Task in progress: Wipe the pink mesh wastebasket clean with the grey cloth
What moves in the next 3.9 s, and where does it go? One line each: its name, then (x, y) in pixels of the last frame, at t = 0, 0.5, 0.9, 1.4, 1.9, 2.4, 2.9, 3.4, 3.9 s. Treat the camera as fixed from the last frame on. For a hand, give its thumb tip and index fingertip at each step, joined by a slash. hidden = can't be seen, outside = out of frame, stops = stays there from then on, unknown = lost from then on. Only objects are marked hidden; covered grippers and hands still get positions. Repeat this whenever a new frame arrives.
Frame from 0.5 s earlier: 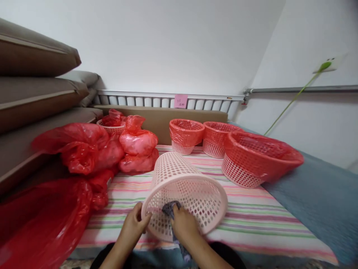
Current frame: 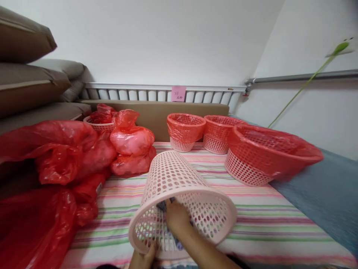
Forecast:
pink mesh wastebasket: (180, 203) (178, 200) (176, 198) (179, 198) (178, 199) (179, 199) (179, 198) (187, 206) (187, 209)
grey cloth: (167, 207) (168, 215) (160, 236) (164, 203) (162, 241) (176, 222) (175, 225) (171, 228) (166, 222)
left hand: (159, 237)/(156, 242) (156, 235)/(157, 254) (155, 237)/(158, 245) (155, 234)/(158, 253) (157, 238)/(158, 245) (158, 236)/(158, 247) (157, 234)/(157, 246) (149, 231)/(147, 235) (160, 243)/(160, 252)
right hand: (169, 208)/(167, 202) (161, 197)/(161, 192) (166, 245)/(163, 236) (157, 180)/(157, 173) (168, 249)/(165, 235) (168, 195)/(167, 189) (167, 199)/(166, 192) (176, 240)/(175, 226) (173, 228)/(169, 220)

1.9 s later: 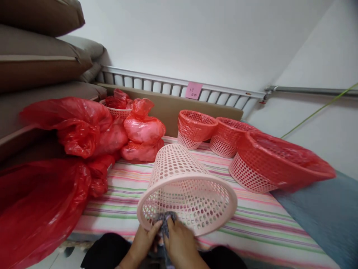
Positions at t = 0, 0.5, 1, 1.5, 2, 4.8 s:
pink mesh wastebasket: (183, 189) (185, 190) (185, 189) (194, 196) (191, 200) (189, 196)
grey cloth: (165, 223) (178, 210) (177, 212) (174, 213) (169, 207) (180, 211)
left hand: (163, 219)/(161, 225) (163, 217)/(161, 227) (162, 216)/(160, 226) (158, 211)/(154, 215) (166, 223)/(163, 231) (166, 217)/(162, 218)
right hand: (170, 230)/(168, 218) (173, 185)/(172, 180) (172, 188)/(171, 182) (178, 224)/(177, 213) (176, 214)/(172, 207) (178, 188)/(177, 183)

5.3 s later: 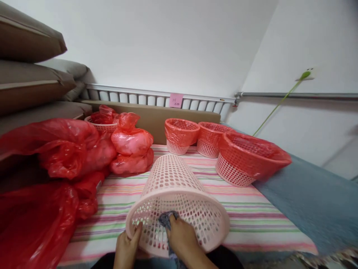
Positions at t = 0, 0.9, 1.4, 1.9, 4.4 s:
pink mesh wastebasket: (175, 203) (179, 199) (178, 199) (182, 197) (187, 201)
grey cloth: (167, 220) (167, 205) (170, 218) (171, 202) (173, 202)
left hand: (148, 223)/(146, 236) (156, 225)/(155, 231) (150, 226)/(150, 229) (160, 230)/(159, 231) (161, 227)/(158, 239)
right hand: (172, 228)/(171, 219) (170, 209)/(169, 203) (175, 225)/(174, 215) (164, 181)/(163, 175) (177, 205)/(175, 202)

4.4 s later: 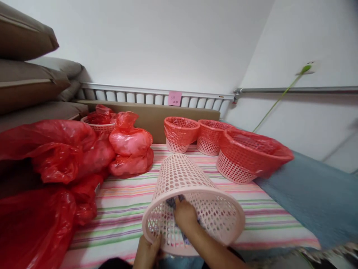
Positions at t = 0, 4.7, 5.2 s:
grey cloth: (175, 203) (171, 217) (174, 212)
right hand: (179, 206)/(177, 203) (179, 223)/(173, 214) unknown

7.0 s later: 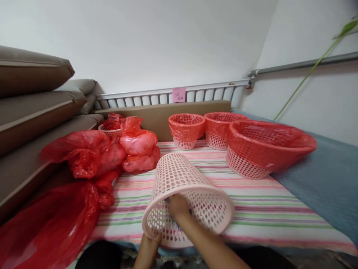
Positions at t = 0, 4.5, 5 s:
pink mesh wastebasket: (183, 198) (175, 193) (175, 196)
grey cloth: (171, 209) (172, 219) (171, 213)
left hand: (164, 229)/(161, 228) (158, 224)/(157, 230) (154, 223)/(150, 220)
right hand: (171, 201)/(169, 196) (176, 226)/(175, 216) unknown

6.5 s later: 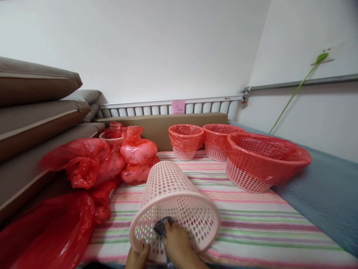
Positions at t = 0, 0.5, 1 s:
grey cloth: (162, 227) (159, 217) (170, 231)
right hand: (170, 237)/(165, 228) (164, 217)/(162, 213) (163, 204)/(161, 199)

